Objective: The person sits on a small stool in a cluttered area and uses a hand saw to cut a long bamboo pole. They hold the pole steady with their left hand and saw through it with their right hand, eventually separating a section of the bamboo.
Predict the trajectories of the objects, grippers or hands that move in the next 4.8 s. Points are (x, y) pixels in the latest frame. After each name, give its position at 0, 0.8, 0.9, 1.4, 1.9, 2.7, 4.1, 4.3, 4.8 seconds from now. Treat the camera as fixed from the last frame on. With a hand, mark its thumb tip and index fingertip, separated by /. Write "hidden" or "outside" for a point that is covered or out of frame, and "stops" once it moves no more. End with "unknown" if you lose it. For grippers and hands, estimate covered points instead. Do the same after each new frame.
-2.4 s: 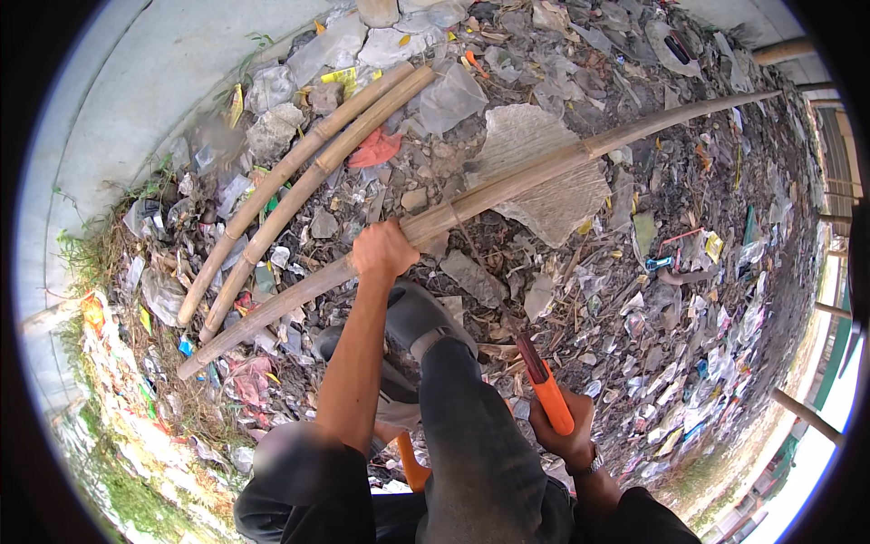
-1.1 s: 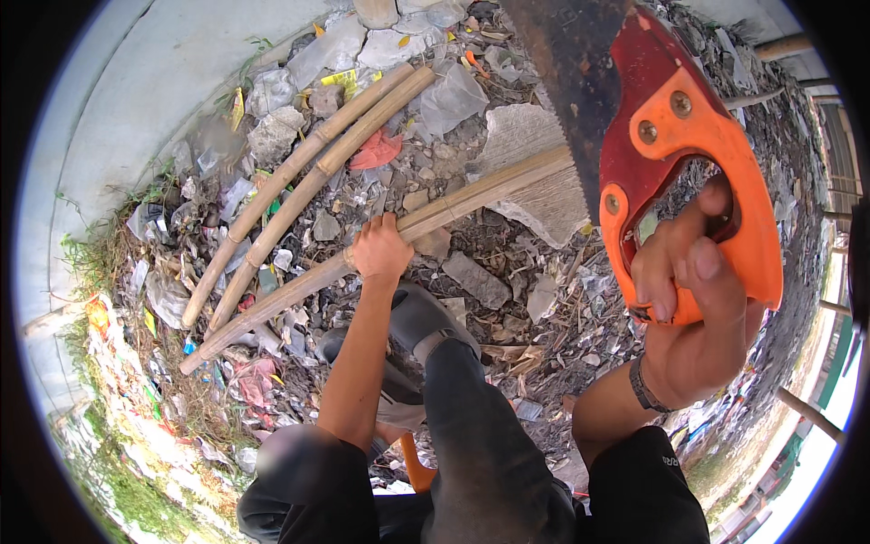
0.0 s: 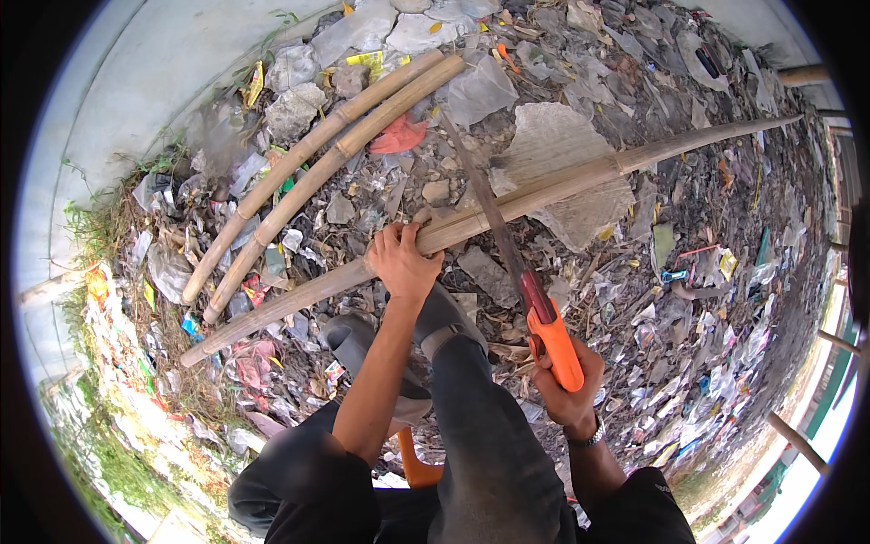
hand saw with orange handle: (527, 283) (522, 281) (522, 281) (526, 291) (564, 349) (521, 290) (525, 312) (545, 361) (547, 369)
long bamboo pole: (523, 200) (524, 205) (524, 205) (518, 184) (518, 181) (521, 190) stops
left hand: (435, 247)/(418, 224) (427, 248)/(420, 229) (428, 248)/(419, 229) (429, 241)/(414, 216) (422, 232)/(413, 216) (439, 234)/(419, 218) (423, 231)/(415, 221) stops
right hand: (536, 368)/(544, 362) (531, 365)/(541, 362) (531, 365)/(541, 361) (533, 366)/(543, 362) (583, 423)/(580, 405) (530, 357)/(536, 356) (530, 369)/(534, 373) (544, 404)/(547, 406) (551, 417)/(552, 414)

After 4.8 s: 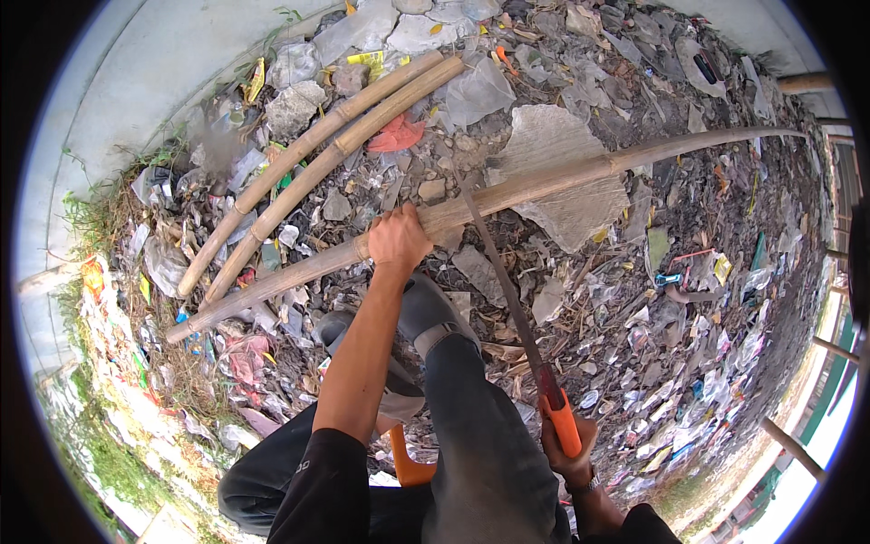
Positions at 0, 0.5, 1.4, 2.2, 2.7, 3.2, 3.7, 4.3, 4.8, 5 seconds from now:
hand saw with orange handle: (540, 367) (536, 356) (500, 257) (545, 367) (524, 206) (521, 298) (525, 307) (566, 235) (526, 285) (526, 296)
long bamboo pole: (519, 189) (522, 187) (530, 186) (520, 173) (541, 191) (529, 193) (533, 190) (528, 181) stops
left hand: (421, 230)/(410, 220) (422, 226)/(408, 220) (425, 229)/(413, 215) (416, 220)/(406, 209) (434, 245)/(424, 226) (436, 237)/(421, 226) (429, 236)/(419, 224) (423, 234)/(411, 220) (424, 225)/(409, 212) (426, 225)/(413, 213)
right hand: (543, 416)/(544, 412) (534, 405)/(536, 400) (511, 330)/(517, 334) (539, 409)/(541, 410) (530, 292)/(534, 288) (530, 369)/(534, 370) (530, 374)/(533, 373) (562, 337)/(568, 319) (537, 355)/(542, 357) (535, 368)/(539, 366)

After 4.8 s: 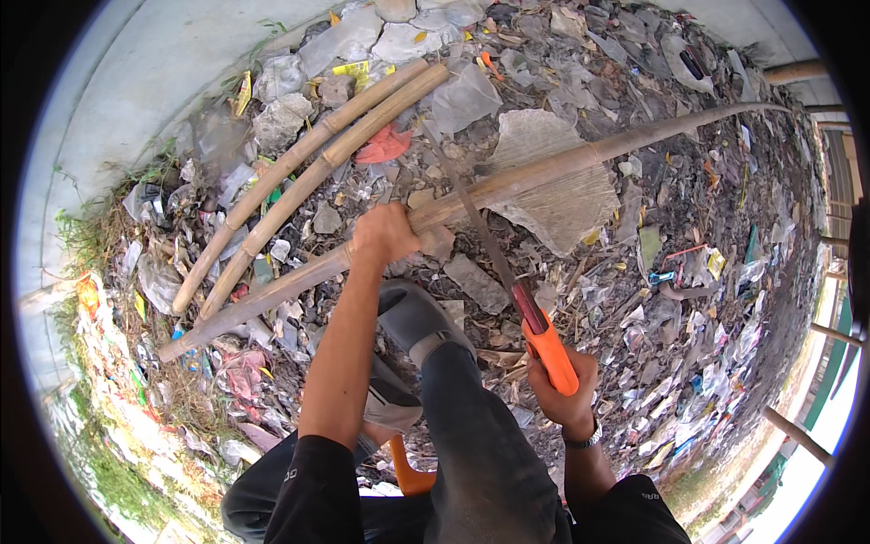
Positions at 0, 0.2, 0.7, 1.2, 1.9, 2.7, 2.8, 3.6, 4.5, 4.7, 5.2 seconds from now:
hand saw with orange handle: (518, 292) (518, 303) (509, 354) (497, 254) (493, 245) (505, 299) (505, 299) (498, 286) (485, 250) (508, 326) (478, 276)
right hand: (532, 362)/(537, 363) (531, 375)/(535, 372) (537, 413)/(545, 419) (516, 329)/(518, 325) (516, 319)/(524, 316) (512, 362)/(515, 359) (511, 364)/(515, 364) (507, 356)/(507, 350) (497, 317)/(498, 319) (515, 392)/(517, 391) (487, 336)/(489, 330)

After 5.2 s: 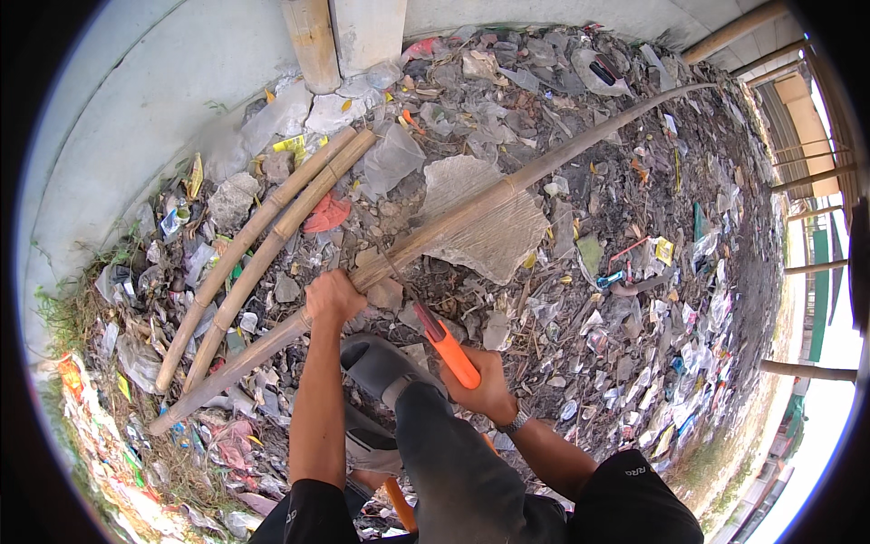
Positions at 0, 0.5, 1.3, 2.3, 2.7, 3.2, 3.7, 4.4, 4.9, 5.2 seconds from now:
hand saw with orange handle: (424, 316) (416, 308) (404, 289) (415, 315) (433, 323) (459, 309) (479, 361) (416, 282) (435, 238) (505, 223)
long bamboo pole: (455, 219) (462, 213) (483, 198) (472, 198) (467, 208) (442, 230) (437, 231) (442, 227) (438, 227) (439, 216)
left hand: (352, 292)/(343, 283) (351, 291)/(343, 281) (316, 391)/(296, 365) (317, 301)/(304, 274) (331, 300)/(316, 289) (334, 308)/(328, 298) (335, 306)/(328, 295) (335, 305)/(329, 300) (332, 305)/(326, 292) (329, 300)/(324, 281)
right hand: (444, 366)/(445, 360) (434, 367)/(438, 359) (407, 329)/(416, 323) (423, 372)/(426, 356) (443, 366)/(444, 358) (484, 374)/(479, 364) (492, 408)/(495, 408) (443, 334)/(448, 331) (481, 305)/(487, 300) (526, 315)/(525, 310)

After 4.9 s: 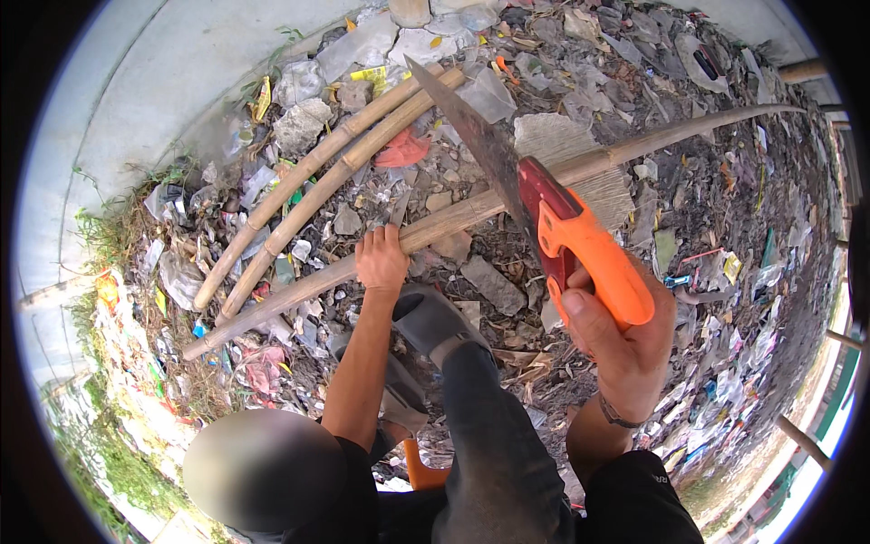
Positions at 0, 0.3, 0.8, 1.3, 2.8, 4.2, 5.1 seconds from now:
hand saw with orange handle: (537, 204) (609, 205) (531, 289) (543, 340) (540, 276) (535, 253) (487, 216)
long bamboo pole: (523, 188) (526, 176) (523, 178) (521, 175) (528, 186) (533, 173) (528, 161)
right hand: (572, 291)/(576, 286) (609, 311)/(608, 304) (540, 357)/(543, 357) (546, 406)/(549, 403) (548, 353)/(550, 339) (541, 339)/(543, 323) (506, 284)/(507, 274)

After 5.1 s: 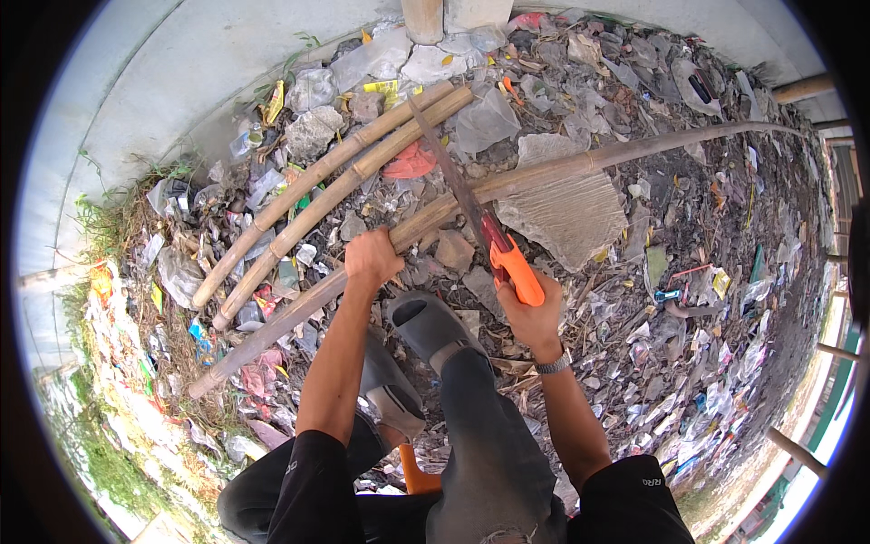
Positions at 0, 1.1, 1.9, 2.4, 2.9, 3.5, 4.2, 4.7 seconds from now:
hand saw with orange handle: (487, 226) (631, 304) stops
long bamboo pole: (523, 177) (511, 184) (549, 176) (554, 175) (550, 175) (592, 164) (584, 166) (593, 170)
short bamboo section: hidden hidden hidden hidden hidden (341, 294) (278, 161) (278, 137)
left hand: (391, 258)/(385, 242) (358, 264)/(344, 249) (338, 224)/(339, 204) (324, 211)/(331, 179) (339, 275)/(336, 239) (316, 315)/(341, 305) (315, 173)/(295, 132) (419, 267)/(407, 228)
right hand: (504, 290)/(505, 281) (536, 257)/(547, 237) (478, 173)/(481, 175) (477, 174)/(478, 179) (476, 175)/(478, 181) (477, 174)/(478, 182) (480, 172)/(483, 180) (521, 186)/(512, 189)

